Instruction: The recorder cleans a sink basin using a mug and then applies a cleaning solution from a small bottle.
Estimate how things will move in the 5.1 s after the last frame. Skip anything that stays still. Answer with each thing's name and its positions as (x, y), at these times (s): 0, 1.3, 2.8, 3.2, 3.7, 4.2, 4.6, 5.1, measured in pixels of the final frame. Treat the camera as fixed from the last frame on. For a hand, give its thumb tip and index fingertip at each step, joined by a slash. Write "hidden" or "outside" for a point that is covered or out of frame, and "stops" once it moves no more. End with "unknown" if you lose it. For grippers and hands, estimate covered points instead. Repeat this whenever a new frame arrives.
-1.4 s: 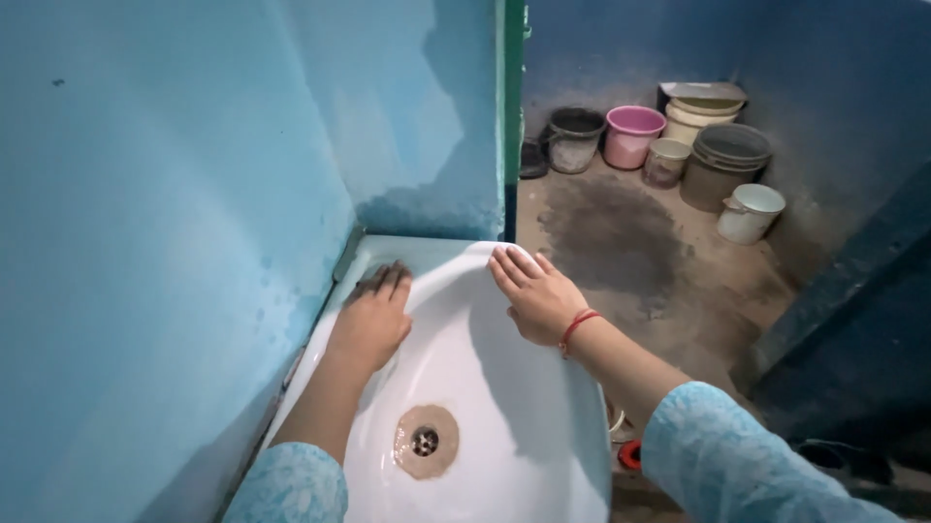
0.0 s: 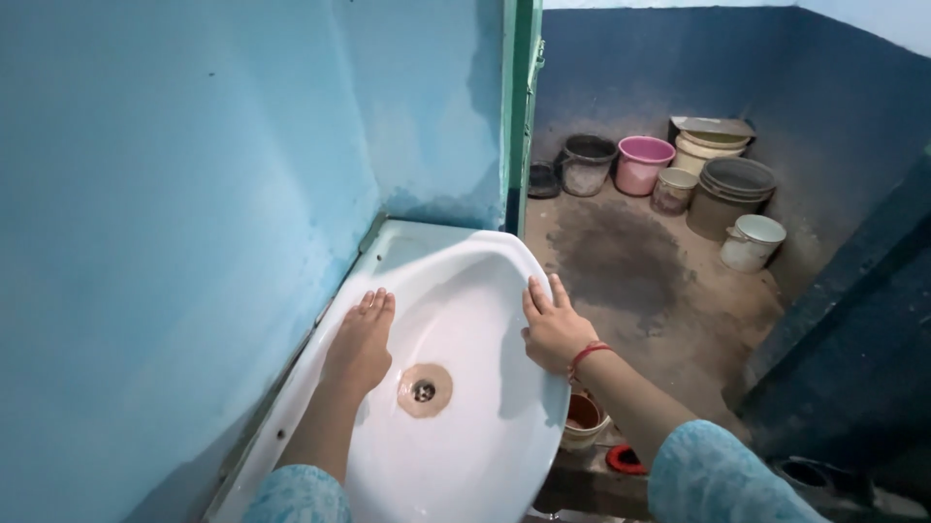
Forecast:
left hand: (370, 339)/(388, 297) (396, 446)/(383, 450) (400, 460)/(379, 467) (484, 434)/(466, 453) (591, 405)/(547, 356) (670, 411)/(667, 384) (671, 413)/(666, 392) (637, 394)/(642, 378)
right hand: (524, 332)/(525, 289) (424, 501)/(471, 499) (420, 517)/outside (486, 505)/(488, 496) (638, 457)/(605, 408) (735, 429)/(719, 411) (720, 434)/(710, 422) (675, 400)/(668, 395)

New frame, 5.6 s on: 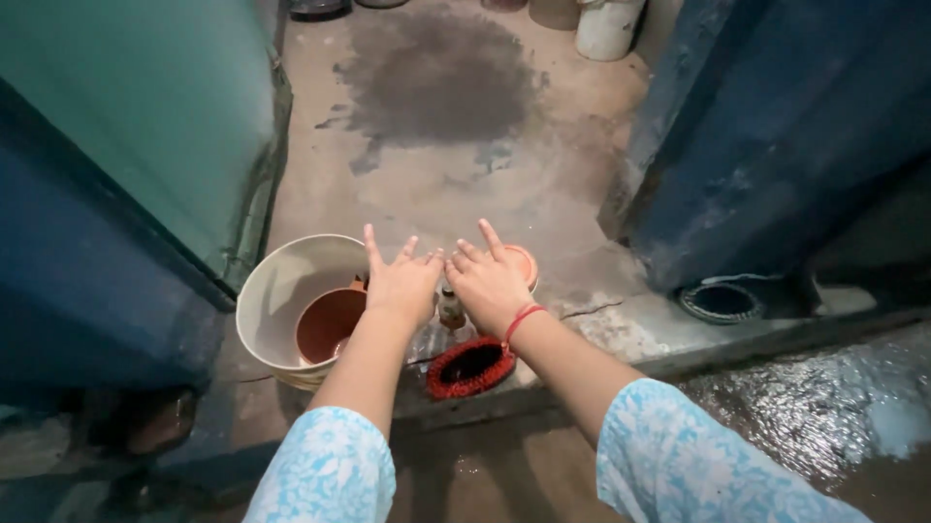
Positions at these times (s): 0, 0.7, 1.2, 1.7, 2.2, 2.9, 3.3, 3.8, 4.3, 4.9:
small clear bottle of amber liquid with green label: (451, 309) hidden hidden (388, 219) hidden hidden hidden hidden hidden hidden
small dark bottle cap: (448, 292) hidden hidden (368, 157) hidden hidden hidden hidden hidden hidden
left hand: (425, 290)/(437, 250) (448, 285)/(452, 279) (435, 282)/(439, 274) (390, 184)/(364, 143) unknown
right hand: (465, 286)/(450, 260) (466, 292)/(467, 290) (457, 283)/(447, 266) (393, 221)/(395, 151) unknown

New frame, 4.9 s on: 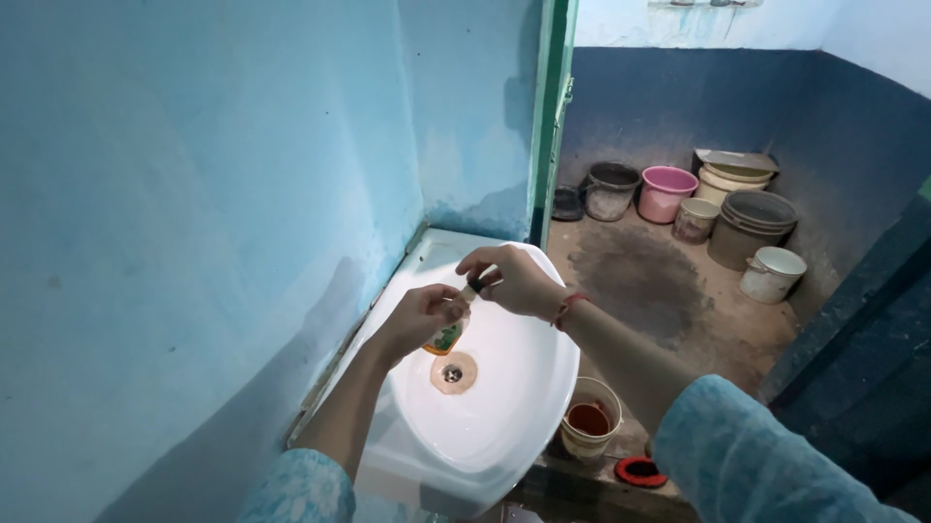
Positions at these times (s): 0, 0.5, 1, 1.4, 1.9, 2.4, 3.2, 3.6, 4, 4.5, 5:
small clear bottle of amber liquid with green label: (448, 328) (446, 321) (460, 305) (458, 301) (482, 295) (491, 283) (480, 280) (477, 279) stops
small dark bottle cap: (476, 285) (482, 294) (480, 284) (469, 289) (455, 296) stops
left hand: (464, 310)/(467, 305) (463, 320)/(461, 300) (459, 281)/(462, 273) (455, 283)/(462, 277) (455, 306)/(454, 292) (462, 308)/(459, 293) stops
right hand: (482, 290)/(464, 279) (490, 305)/(475, 287) (484, 301)/(473, 280) (461, 303)/(448, 283) (479, 301)/(475, 274) (501, 291)/(484, 276) (501, 276)/(483, 269) (497, 274)/(482, 268) (489, 278)/(482, 272) stops

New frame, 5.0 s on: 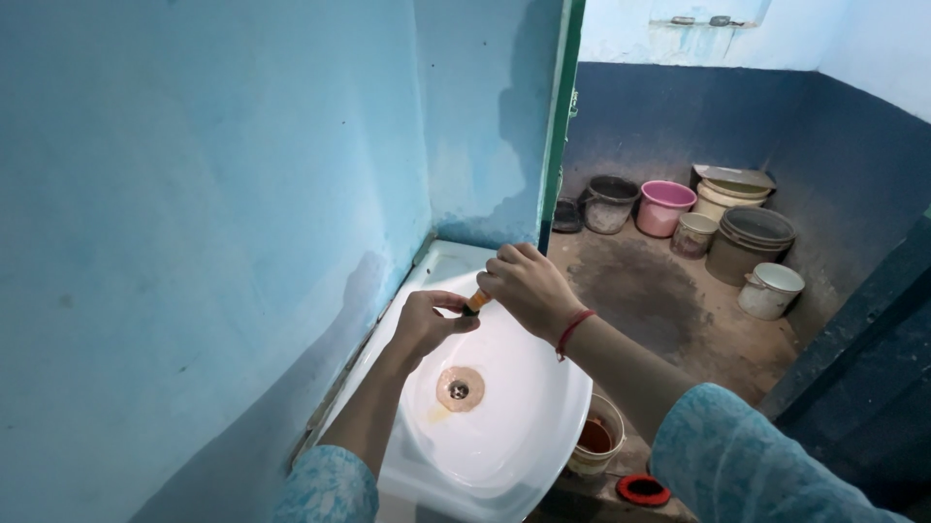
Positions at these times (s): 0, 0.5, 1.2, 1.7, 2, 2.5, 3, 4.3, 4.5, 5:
small clear bottle of amber liquid with green label: (483, 295) (483, 293) (481, 292) (481, 296) (480, 296) (487, 290) (466, 254) (453, 248) stops
small dark bottle cap: (470, 311) (470, 309) (468, 310) (468, 311) (468, 312) (456, 297) (431, 265) (438, 261) (443, 265) (453, 281)
left hand: (477, 326)/(472, 309) (477, 324)/(472, 306) (475, 325)/(468, 306) (476, 326)/(471, 308) (475, 326)/(470, 307) (464, 312)/(458, 295) (440, 280)/(433, 263) (446, 272)/(439, 256) (453, 277)/(447, 261) (458, 294)/(438, 272)
right hand: (497, 289)/(492, 285) (498, 288)/(488, 280) (502, 288)/(490, 281) (500, 289)/(490, 285) (501, 290)/(490, 287) (502, 298)/(490, 285) (467, 258)/(470, 237) (458, 267)/(454, 251) (456, 279)/(442, 265) (460, 294)/(445, 273)

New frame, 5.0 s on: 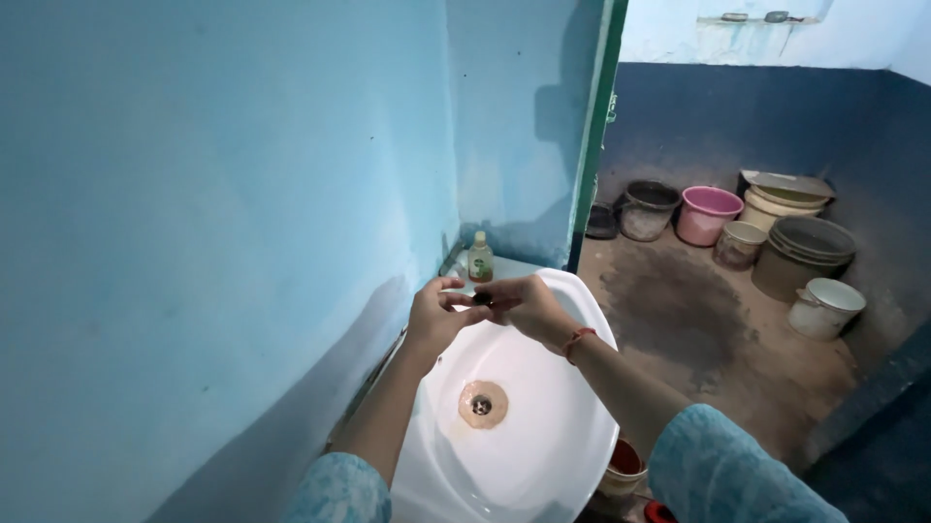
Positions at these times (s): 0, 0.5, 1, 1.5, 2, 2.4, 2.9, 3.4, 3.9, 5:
small dark bottle cap: (482, 298) (487, 310) (501, 331) (498, 350) (492, 354) (488, 359) (484, 358) (487, 355) (488, 356) hidden
left hand: (486, 312)/(467, 287) (486, 322)/(469, 299) (477, 343)/(469, 325) (466, 363)/(470, 348) (459, 366)/(466, 353) (455, 363)/(465, 348) stops
right hand: (489, 312)/(474, 290) (493, 323)/(484, 303) (505, 345)/(497, 325) (502, 360)/(495, 344) (498, 365)/(490, 348) (494, 369)/(485, 351) (492, 366)/(479, 354) (497, 362)/(482, 353) (500, 363)/(481, 355) (503, 352)/(482, 351)

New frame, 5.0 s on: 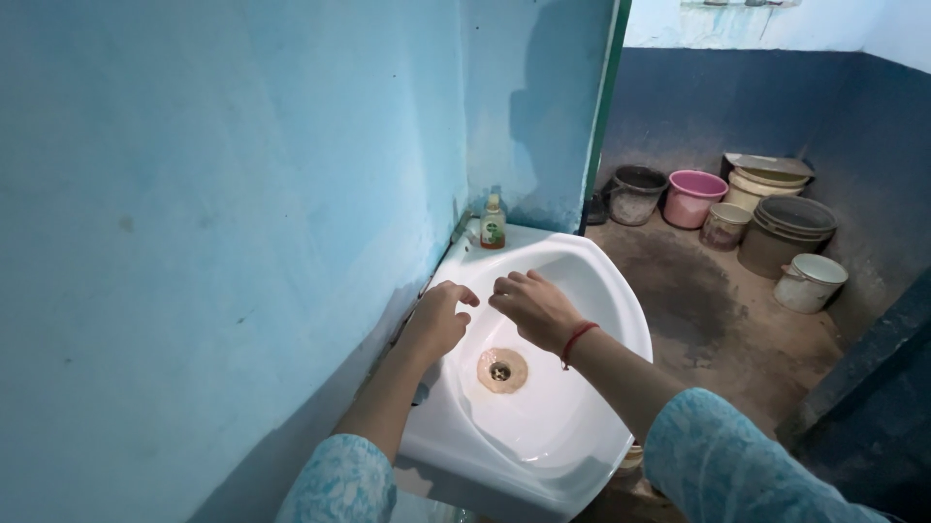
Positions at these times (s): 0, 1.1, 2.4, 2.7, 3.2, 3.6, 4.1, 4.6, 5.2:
small dark bottle cap: hidden hidden (531, 245) (531, 217) (527, 212) (524, 207) (507, 200) stops
left hand: (463, 318)/(473, 305) (462, 314)/(471, 301) (493, 260)/(469, 223) (503, 237)/(457, 203) (510, 240)/(473, 206) (495, 237)/(472, 214) (494, 236)/(484, 219) (490, 217)/(499, 212) (490, 220)/(496, 214)
right hand: (519, 308)/(497, 308) (512, 307)/(510, 305) (534, 258)/(532, 237) (533, 227)/(530, 208) (528, 220)/(523, 204) (525, 216)/(519, 201) (514, 205)/(500, 193) (519, 203)/(500, 196) (507, 211)/(503, 202)

